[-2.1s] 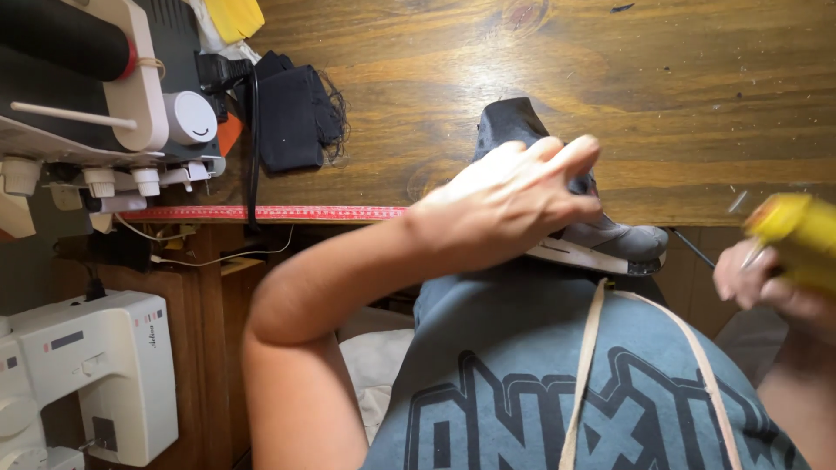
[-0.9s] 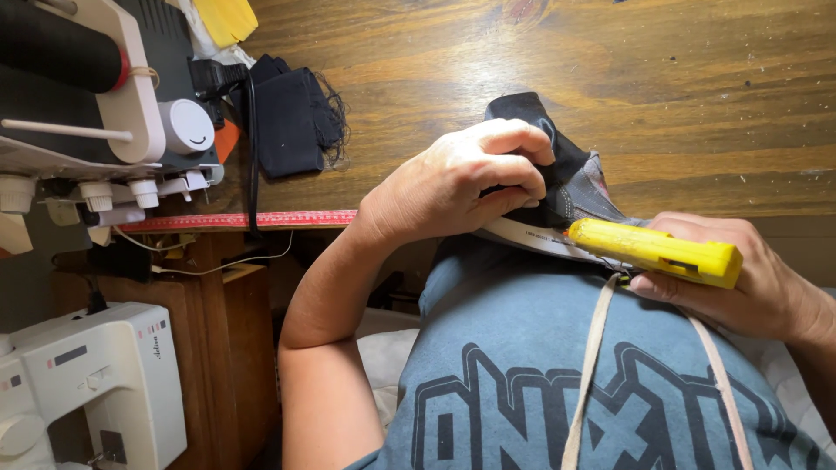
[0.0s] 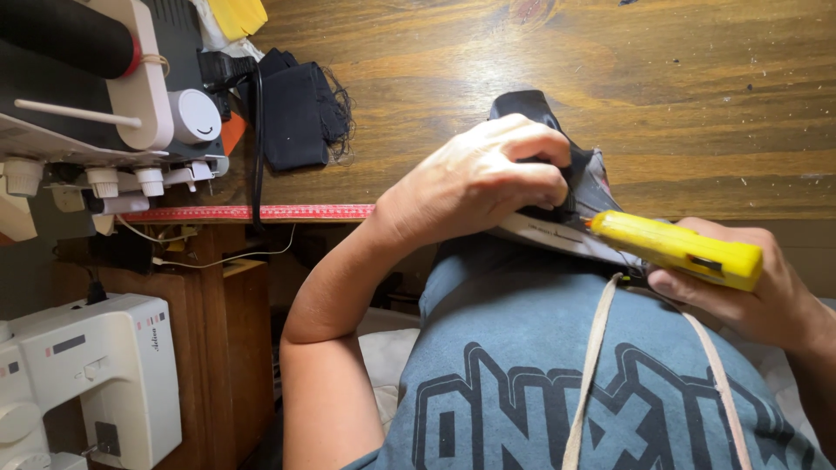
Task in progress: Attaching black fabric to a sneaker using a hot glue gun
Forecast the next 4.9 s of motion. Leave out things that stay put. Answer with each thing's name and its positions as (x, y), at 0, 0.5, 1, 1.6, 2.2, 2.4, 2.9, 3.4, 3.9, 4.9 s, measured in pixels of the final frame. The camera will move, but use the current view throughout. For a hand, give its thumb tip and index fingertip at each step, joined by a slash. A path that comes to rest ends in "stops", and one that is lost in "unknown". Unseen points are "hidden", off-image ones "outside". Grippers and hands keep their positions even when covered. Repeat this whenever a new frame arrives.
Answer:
yellow hot glue gun: (679, 249) (774, 169) (732, 111) stops
gray sneaker with white sole: (579, 213) (584, 229) (582, 220) (574, 222) (567, 221) (570, 221) (573, 221) (570, 221) (566, 220) (578, 221)
black satin fabric piece: (541, 133) (532, 131) (557, 157) (555, 159) (545, 150) (550, 149) (553, 148) (552, 151) stops
left hand: (551, 186)/(547, 202) (589, 205)/(570, 211) (544, 224)/(550, 202) (527, 247)/(550, 205) (526, 244)/(554, 197) (525, 249)/(555, 201) (531, 245)/(550, 203) (534, 249)/(550, 174) (534, 250)/(550, 169) (536, 248)/(544, 159)
right hand: (659, 284)/(653, 250) (736, 203)/(785, 164) (709, 165)/(770, 128) (577, 203)/(598, 195) (565, 211)/(583, 209) (564, 215)/(581, 215) (565, 213)/(587, 214) (560, 219)/(582, 219) (557, 217)/(581, 221) (600, 236)/(593, 220)

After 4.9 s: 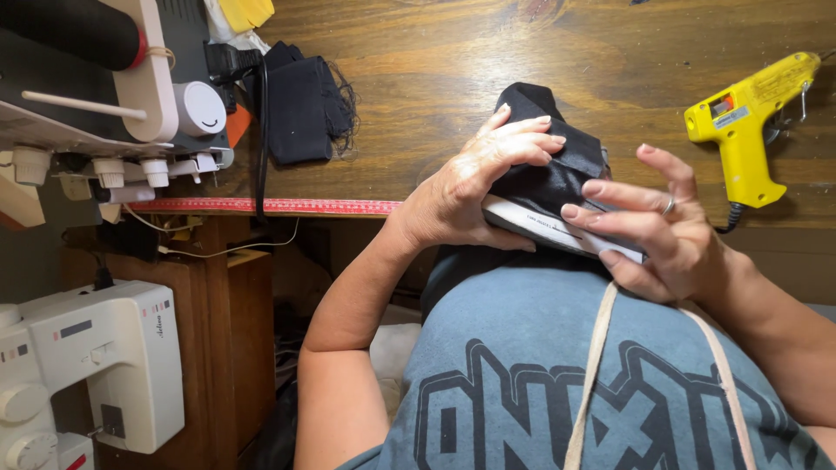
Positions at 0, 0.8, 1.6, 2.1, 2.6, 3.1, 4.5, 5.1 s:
gray sneaker with white sole: (577, 225) (579, 215) (594, 227) (591, 226) (591, 226) (585, 230) (579, 233) (615, 225)
black satin fabric piece: (555, 159) (540, 162) (547, 149) (542, 151) (542, 151) (537, 172) (477, 159) (562, 169)
left hand: (536, 250)/(546, 161) (537, 260)/(519, 126) (543, 247)/(594, 225) (625, 235)/(591, 221) (615, 282)/(571, 254) (481, 229)/(467, 187) (479, 217)/(445, 118) (532, 180)/(547, 140)
right hand: (600, 240)/(592, 224) (589, 269)/(567, 228) (621, 215)/(654, 196) (667, 223)/(601, 174) (690, 276)/(589, 203) (651, 252)/(669, 228) (609, 170)/(549, 209) (639, 279)/(661, 206)

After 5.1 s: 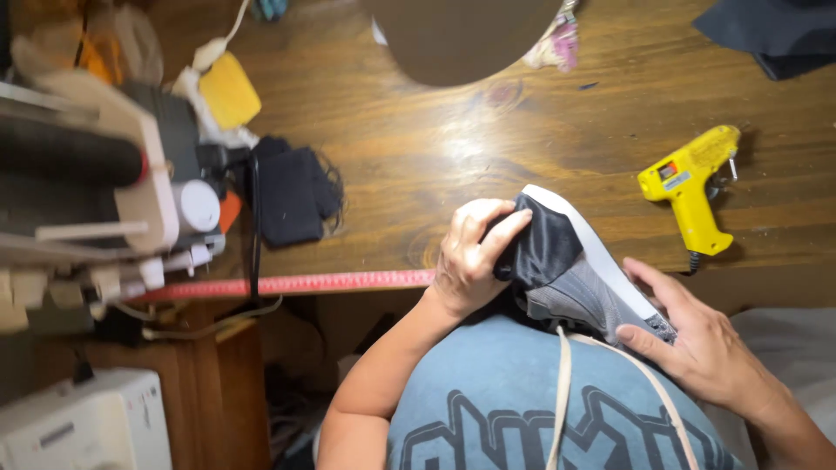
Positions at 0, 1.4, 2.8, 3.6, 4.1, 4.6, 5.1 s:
yellow hot glue gun: (688, 175) (709, 177) (579, 160) (596, 170) (573, 172) (621, 206) (620, 208)
gray sneaker with white sole: (594, 287) (610, 287) (593, 278) (589, 271) (591, 275) stops
black satin fabric piece: (542, 244) (526, 198) (497, 204) (486, 207) (490, 208) (492, 209) (504, 205)
left hand: (515, 252)/(525, 219) (509, 224)/(534, 207) (483, 213)/(492, 216) (475, 210)/(480, 206) (475, 210)/(482, 208) (488, 211)/(486, 201) (507, 217)/(505, 196)
right hand: (623, 332)/(631, 260) (694, 223)/(736, 195) (560, 189)/(618, 229) (582, 201)/(627, 236) (563, 203)/(625, 224) (610, 238)/(622, 230) (608, 241)/(613, 212)

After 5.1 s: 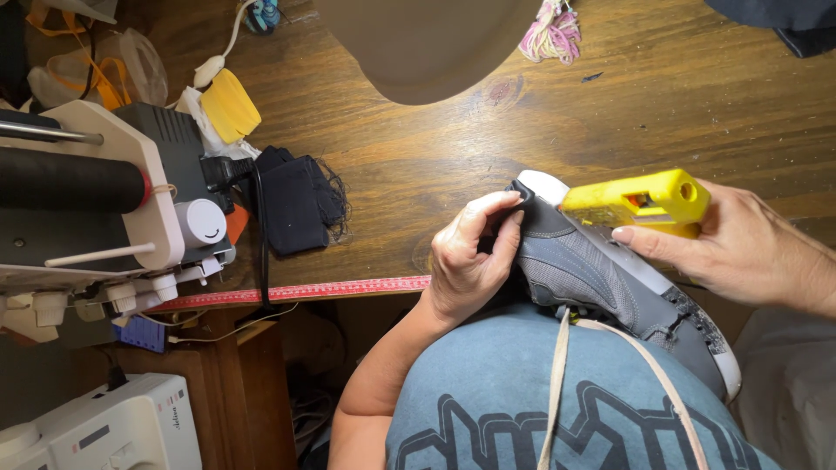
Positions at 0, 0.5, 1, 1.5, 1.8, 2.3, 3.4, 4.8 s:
yellow hot glue gun: (637, 204) (649, 220) (647, 224) (659, 227) (654, 222) (721, 178) (677, 147) (677, 147)
black satin fabric piece: (512, 206) (515, 207) (516, 206) (517, 207) (516, 207) (502, 218) (529, 210) (542, 232)
left hand: (517, 218)/(513, 197) (515, 222)/(517, 209) (517, 224)/(518, 212) (518, 226)/(519, 215) (517, 226)/(518, 215) (498, 232)/(492, 219) (529, 198)/(547, 186) (512, 219)/(520, 186)
right hand: (625, 239)/(632, 206) (639, 259)/(649, 222) (635, 259)/(646, 220) (646, 267)/(674, 242) (644, 262)/(664, 239) (722, 205)/(755, 166) (551, 190)/(547, 173) (589, 219)/(585, 216)

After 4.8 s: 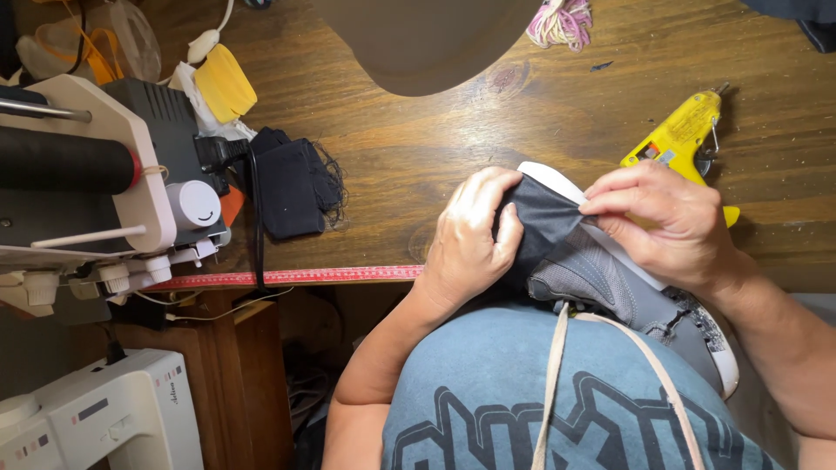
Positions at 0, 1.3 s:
left hand: (508, 210)/(518, 175) (545, 234)/(565, 217)
right hand: (587, 213)/(584, 210) (592, 235)/(589, 224)

